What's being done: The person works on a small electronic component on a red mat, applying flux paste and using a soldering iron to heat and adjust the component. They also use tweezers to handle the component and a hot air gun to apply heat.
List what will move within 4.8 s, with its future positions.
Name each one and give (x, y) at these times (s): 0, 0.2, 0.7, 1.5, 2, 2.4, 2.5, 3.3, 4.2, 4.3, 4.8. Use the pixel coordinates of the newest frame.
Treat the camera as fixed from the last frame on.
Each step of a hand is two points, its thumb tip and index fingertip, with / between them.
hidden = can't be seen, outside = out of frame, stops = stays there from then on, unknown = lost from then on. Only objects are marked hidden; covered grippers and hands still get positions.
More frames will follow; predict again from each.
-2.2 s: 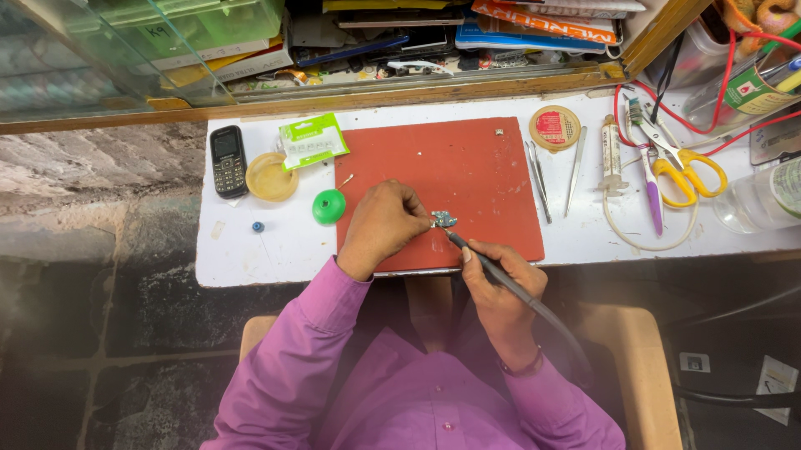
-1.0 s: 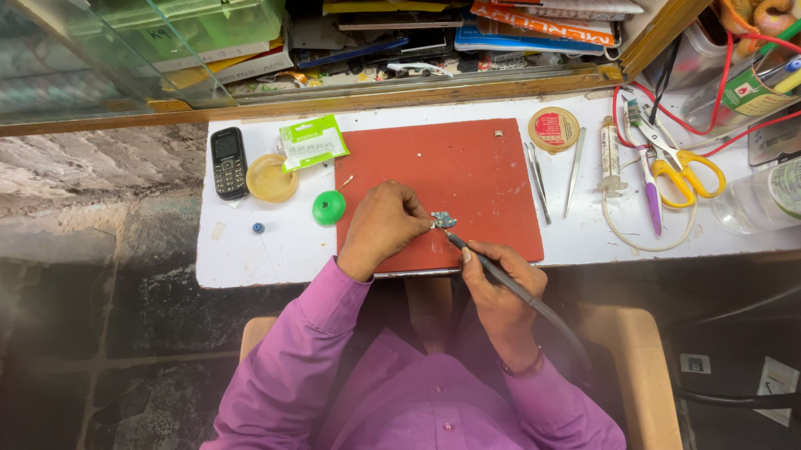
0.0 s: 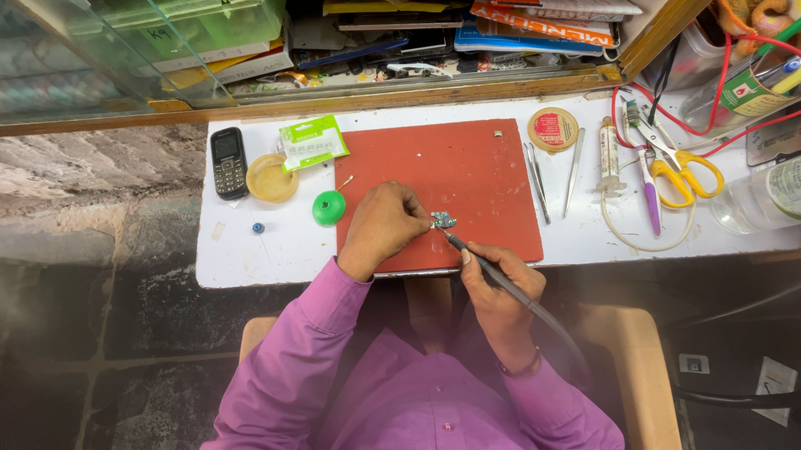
soldering iron: (498, 276) (497, 278) (498, 277) (525, 283) (547, 277) (561, 280) (561, 280) (561, 276) (527, 265) stops
small circuit board: (442, 220) (442, 221) (442, 220) (443, 220) (441, 221) (438, 226) (437, 227) (436, 237) (434, 228) (433, 228) (437, 222)
left hand: (424, 223)/(415, 222) (425, 223)/(415, 222) (425, 224)/(415, 221) (425, 224)/(414, 222) (432, 208)/(430, 195) (433, 215)/(438, 213) (429, 212)/(437, 212) (423, 233)/(448, 226) (426, 233)/(419, 229) (426, 233)/(422, 229) (428, 219)/(421, 212)
right hand: (468, 253)/(472, 244) (466, 254)/(472, 245) (468, 253)/(473, 244) (504, 266)/(509, 255) (532, 265)/(538, 254) (548, 265)/(554, 255) (548, 266)/(553, 254) (547, 264)/(552, 253) (510, 253)/(514, 243) stops

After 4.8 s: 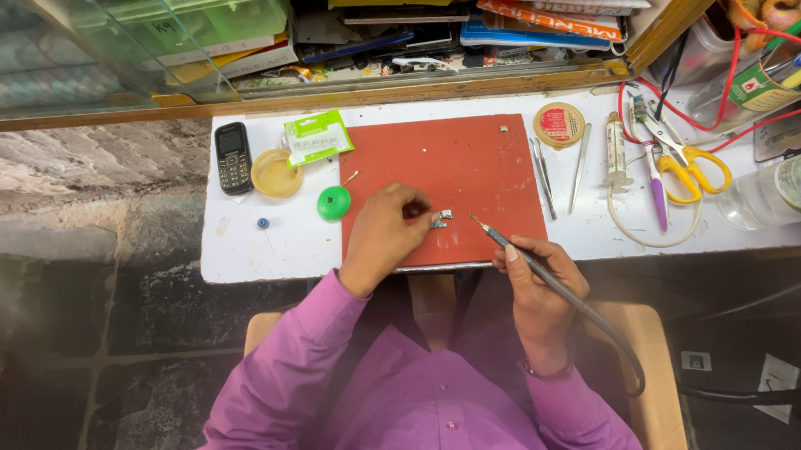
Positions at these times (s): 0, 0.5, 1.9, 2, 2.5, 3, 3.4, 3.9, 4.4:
soldering iron: (532, 264) (521, 259) (517, 259) (517, 260) (517, 259) (516, 261) (516, 260) (517, 262) (535, 256)
right hand: (512, 250)/(515, 240) (495, 241)/(497, 233) (487, 240)/(490, 230) (486, 239)/(489, 229) (485, 239)/(488, 229) (485, 241)/(488, 229) (486, 241)/(488, 230) (488, 243)/(489, 232) (511, 238)/(510, 229)

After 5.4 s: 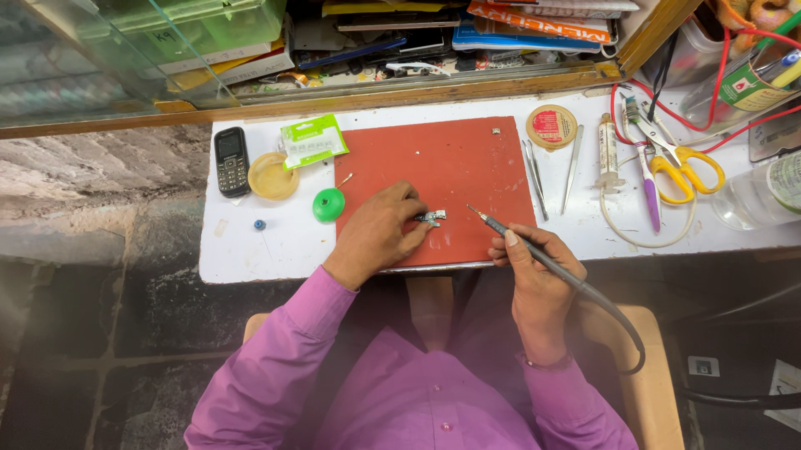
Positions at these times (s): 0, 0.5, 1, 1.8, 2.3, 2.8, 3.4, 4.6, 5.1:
soldering iron: (533, 252) (532, 252) (536, 250) hidden hidden hidden outside hidden hidden
right hand: (512, 237)/(512, 227) (513, 235)/(513, 225) (513, 233)/(514, 219) outside unknown

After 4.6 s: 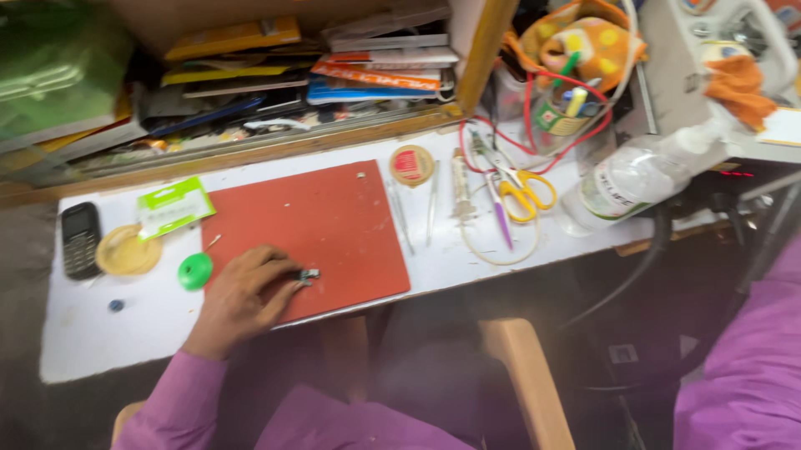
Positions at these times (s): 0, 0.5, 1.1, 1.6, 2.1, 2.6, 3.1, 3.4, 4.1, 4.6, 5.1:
small circuit board: (304, 276) (305, 271) (300, 274) (298, 284) (304, 292) (339, 326) (333, 327) (330, 324) (330, 325) (330, 318) (330, 318)
left hand: (297, 285)/(295, 270) (304, 282)/(299, 258) (296, 279)/(296, 267) (290, 284)/(290, 275) (293, 299)/(296, 273) (294, 308)/(287, 299) (294, 325)/(286, 307) (291, 320)/(290, 307) (295, 329)/(294, 317) (294, 365)/(286, 358) (323, 390)/(318, 384)

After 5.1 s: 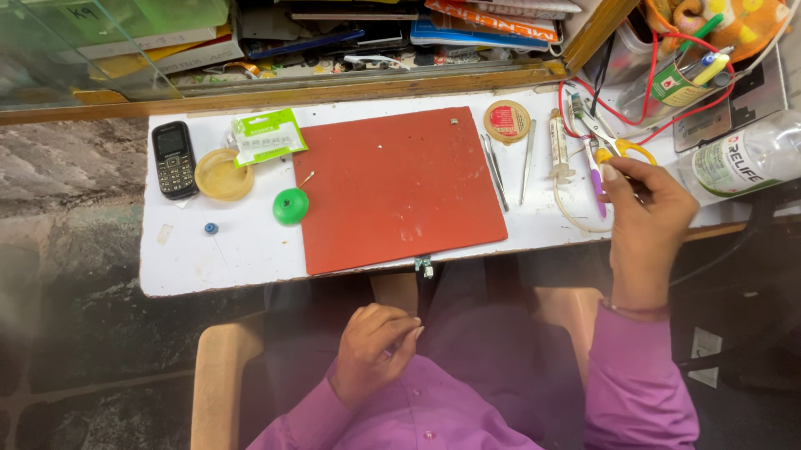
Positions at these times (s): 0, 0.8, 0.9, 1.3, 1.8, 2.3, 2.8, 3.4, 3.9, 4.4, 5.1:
round yellow flux tub: (224, 175) (224, 175) (224, 175) (218, 169) (294, 188) (358, 181) (373, 185) (382, 189) (386, 193) stops
metal tweezers: (494, 171) (494, 171) (494, 171) (494, 171) (494, 171) (496, 167) (505, 173) (448, 211) (435, 208) (442, 210) (445, 209)
flat metal tool: (527, 161) (527, 161) (527, 161) (527, 161) (528, 146) (544, 151) stops
labelled syringe: (559, 146) (559, 146) (559, 146) (559, 146) (554, 131) (556, 142) stops
left hand: (416, 330)/(414, 323) (257, 201)/(196, 168) (259, 198)/(193, 159) (245, 186)/(186, 146) (320, 210)/(251, 166) (369, 209)/(329, 147) (376, 216)/(352, 153) (374, 220)/(366, 157) (376, 225)/(372, 161) stops
right hand: (601, 172)/(607, 161) (524, 172)/(525, 153) (561, 172)/(565, 159) (528, 178)/(540, 164) (533, 171)/(549, 157) (488, 182)/(506, 178) (518, 186)/(517, 181) (454, 217)/(453, 203) (442, 216)/(441, 203) (449, 217)/(451, 204) (456, 216)/(459, 203)

